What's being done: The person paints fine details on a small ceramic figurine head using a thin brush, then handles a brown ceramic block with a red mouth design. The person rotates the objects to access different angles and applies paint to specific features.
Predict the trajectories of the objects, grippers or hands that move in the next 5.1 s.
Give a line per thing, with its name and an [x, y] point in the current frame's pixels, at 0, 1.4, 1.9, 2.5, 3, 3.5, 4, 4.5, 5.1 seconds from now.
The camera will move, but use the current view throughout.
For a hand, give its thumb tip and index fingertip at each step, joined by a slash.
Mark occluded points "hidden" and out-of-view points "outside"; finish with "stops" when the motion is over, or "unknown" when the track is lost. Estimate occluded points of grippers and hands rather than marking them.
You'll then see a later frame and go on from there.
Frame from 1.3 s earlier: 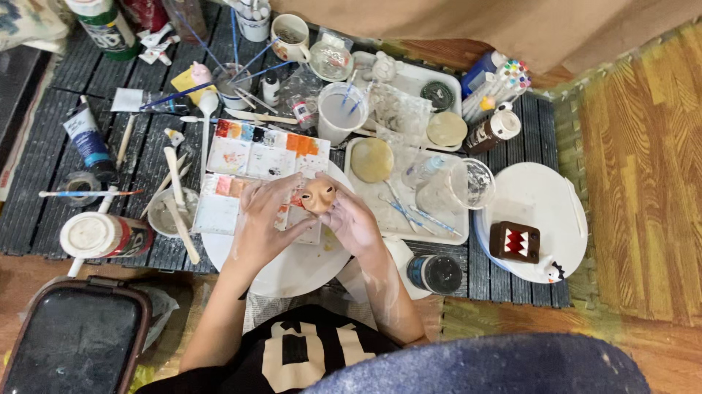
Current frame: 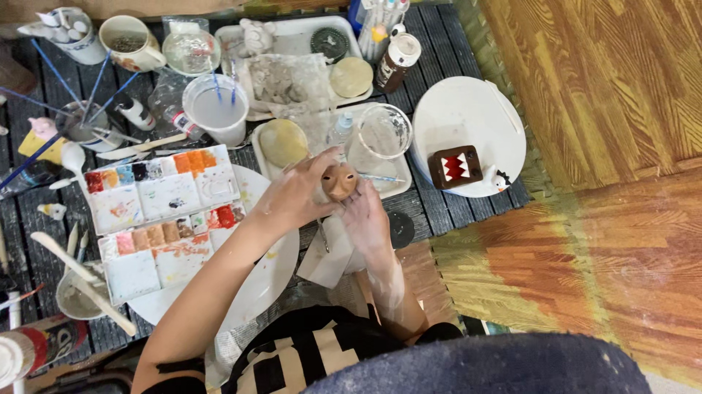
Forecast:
small peach ceramic figurine head: [339, 182] [333, 147] [482, 143] [447, 135] [436, 136] [424, 126] stops
brown ceramic block with red toothy mouth: [455, 167] [455, 167] [455, 167] [441, 175] [440, 180] [436, 198] [296, 261] [239, 266] [255, 267]
left hand: [338, 210]/[337, 147] [342, 172]/[325, 109] [469, 156]/[497, 105] [437, 137]/[458, 102] [427, 152]/[444, 109] [422, 135]/[422, 127] [248, 278]/[259, 250] [183, 308]/[196, 275] [195, 336]/[175, 284]
right hand: [372, 182]/[346, 170] [449, 190]/[442, 172] [479, 202]/[492, 187] [428, 189]/[481, 164] [432, 188]/[485, 165] [423, 213]/[479, 183] [279, 308]/[304, 253] [245, 321]/[256, 250] [262, 298]/[259, 259]

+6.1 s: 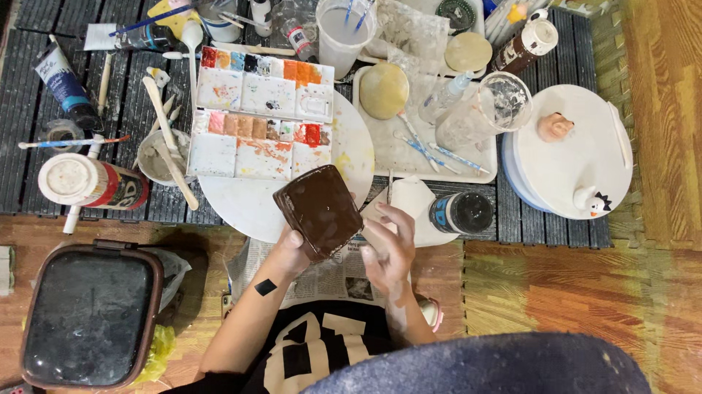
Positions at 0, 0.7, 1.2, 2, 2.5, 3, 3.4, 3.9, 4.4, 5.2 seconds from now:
brown ceramic block with red toothy mouth: [319, 211] [314, 206] [316, 207] [321, 212] [335, 219] [358, 232] [368, 221] stops
left hand: [299, 234]/[334, 182] [308, 239]/[321, 183] [313, 243]/[321, 191] [324, 246]/[325, 189] [352, 259]/[328, 181] [355, 264]/[343, 193] [367, 261]/[342, 193] [363, 262]/[354, 218] [371, 266]/[366, 227] [376, 267]/[356, 216]
right hand: [363, 242]/[370, 219] [366, 258]/[371, 227] [368, 259]/[374, 229] [394, 247]/[382, 224] [362, 250]/[371, 200] [378, 235]/[368, 196] [412, 209]/[372, 186] [417, 203]/[371, 181] [412, 206]/[367, 186] [408, 212]/[367, 191]

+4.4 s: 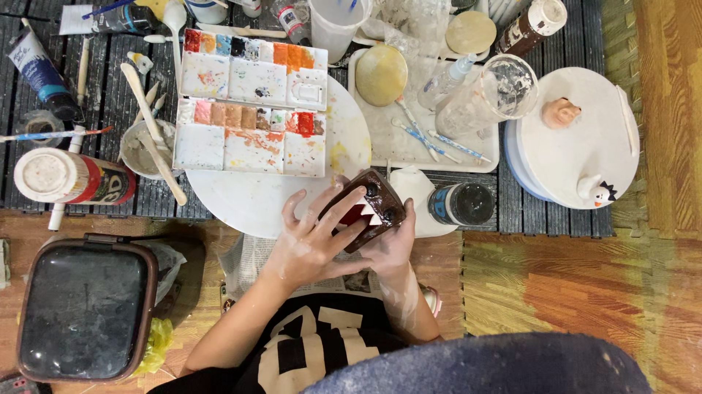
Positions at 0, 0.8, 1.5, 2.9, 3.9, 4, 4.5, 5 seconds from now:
brown ceramic block with red toothy mouth: [364, 211] [362, 213] [360, 212] [370, 216] [331, 203] [327, 206] [321, 210] [307, 214]
left hand: [368, 262]/[362, 221] [373, 262]/[352, 210] [368, 269]/[363, 225] [313, 228]/[312, 222] [339, 224]/[309, 191] [341, 229]/[310, 195] [339, 236]/[306, 187] [333, 243]/[297, 181]
right hand: [410, 198]/[363, 178] [406, 205]/[364, 183] [405, 199]/[363, 176] [404, 235]/[395, 176] [359, 207]/[361, 182] [354, 209]/[355, 183] [348, 212]/[349, 188] [329, 233]/[325, 208]

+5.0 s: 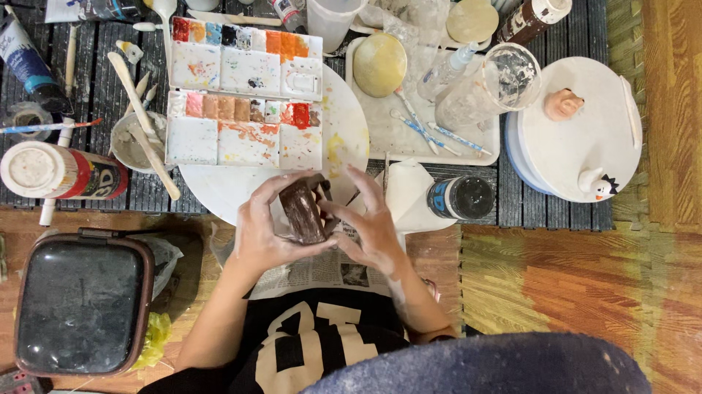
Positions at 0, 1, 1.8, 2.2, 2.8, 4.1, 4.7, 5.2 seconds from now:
brown ceramic block with red toothy mouth: [307, 209] [322, 224] [302, 218] [263, 210] [279, 213] [331, 197] [319, 202] [328, 201]
left hand: [334, 239]/[297, 176] [338, 256]/[324, 190] [330, 250]/[293, 181] [275, 242]/[222, 169] [220, 209]/[259, 162] [351, 240]/[294, 171] [341, 227]/[285, 180] [345, 232]/[300, 188]
right hand: [330, 228]/[325, 203] [331, 244]/[320, 213] [369, 236]/[349, 209] [384, 207]/[374, 205] [325, 255]/[339, 181] [328, 238]/[365, 186] [345, 226]/[355, 194] [381, 217]/[361, 202]

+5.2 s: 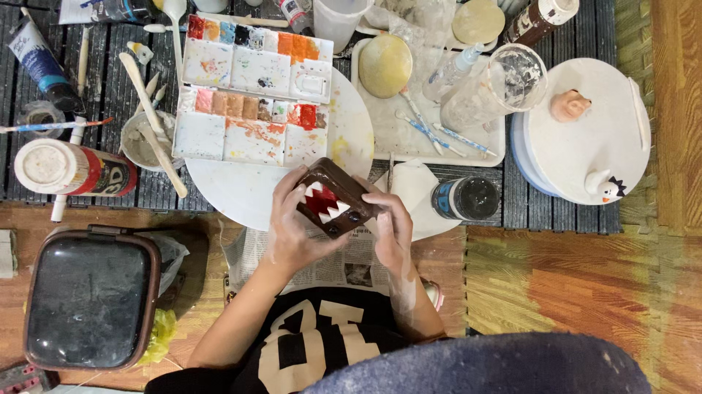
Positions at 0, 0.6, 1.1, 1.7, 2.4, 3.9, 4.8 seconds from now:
brown ceramic block with red toothy mouth: [332, 198] [313, 200] [298, 207] stops
left hand: [349, 229]/[304, 185] [334, 223]/[290, 173] [310, 242]/[285, 171] [319, 245]/[297, 207] [319, 242]/[295, 213] [316, 255]/[257, 167] [309, 250]/[252, 177]
right hand: [386, 214]/[365, 199] [365, 212]/[360, 199] [384, 199]/[371, 188] [372, 203]/[367, 192] [369, 208]/[366, 197] [320, 205]/[307, 170] [364, 187]/[366, 165]

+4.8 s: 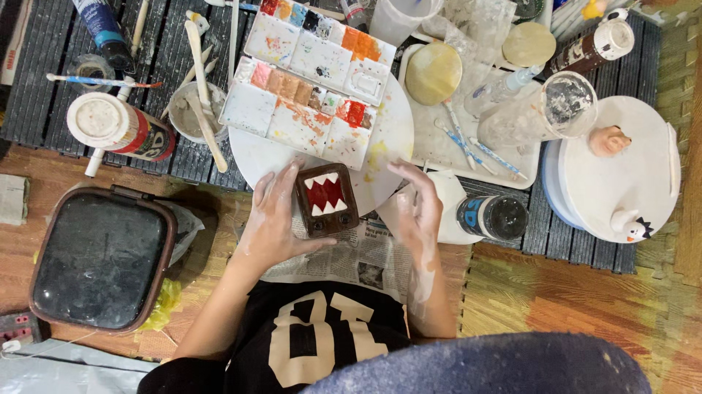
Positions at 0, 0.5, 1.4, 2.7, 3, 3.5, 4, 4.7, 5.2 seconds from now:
brown ceramic block with red toothy mouth: [327, 200] [329, 204] [331, 215] [314, 185] [307, 190] [328, 199] [326, 193] [343, 217] [343, 217]
left hand: [332, 245]/[292, 164] [327, 242]/[294, 177] [332, 256]/[291, 221] [274, 202]/[324, 177] [316, 233]/[276, 156] [346, 226]/[302, 183] [327, 212]/[286, 166] [359, 155]/[358, 134] [258, 173]/[250, 160]
right hand: [398, 191]/[402, 170] [368, 203]/[368, 180] [381, 218]/[359, 195] [375, 212]/[354, 194] [381, 202]/[369, 188] [387, 199]/[375, 196] [397, 200]/[389, 189] [403, 78]/[353, 47] outside

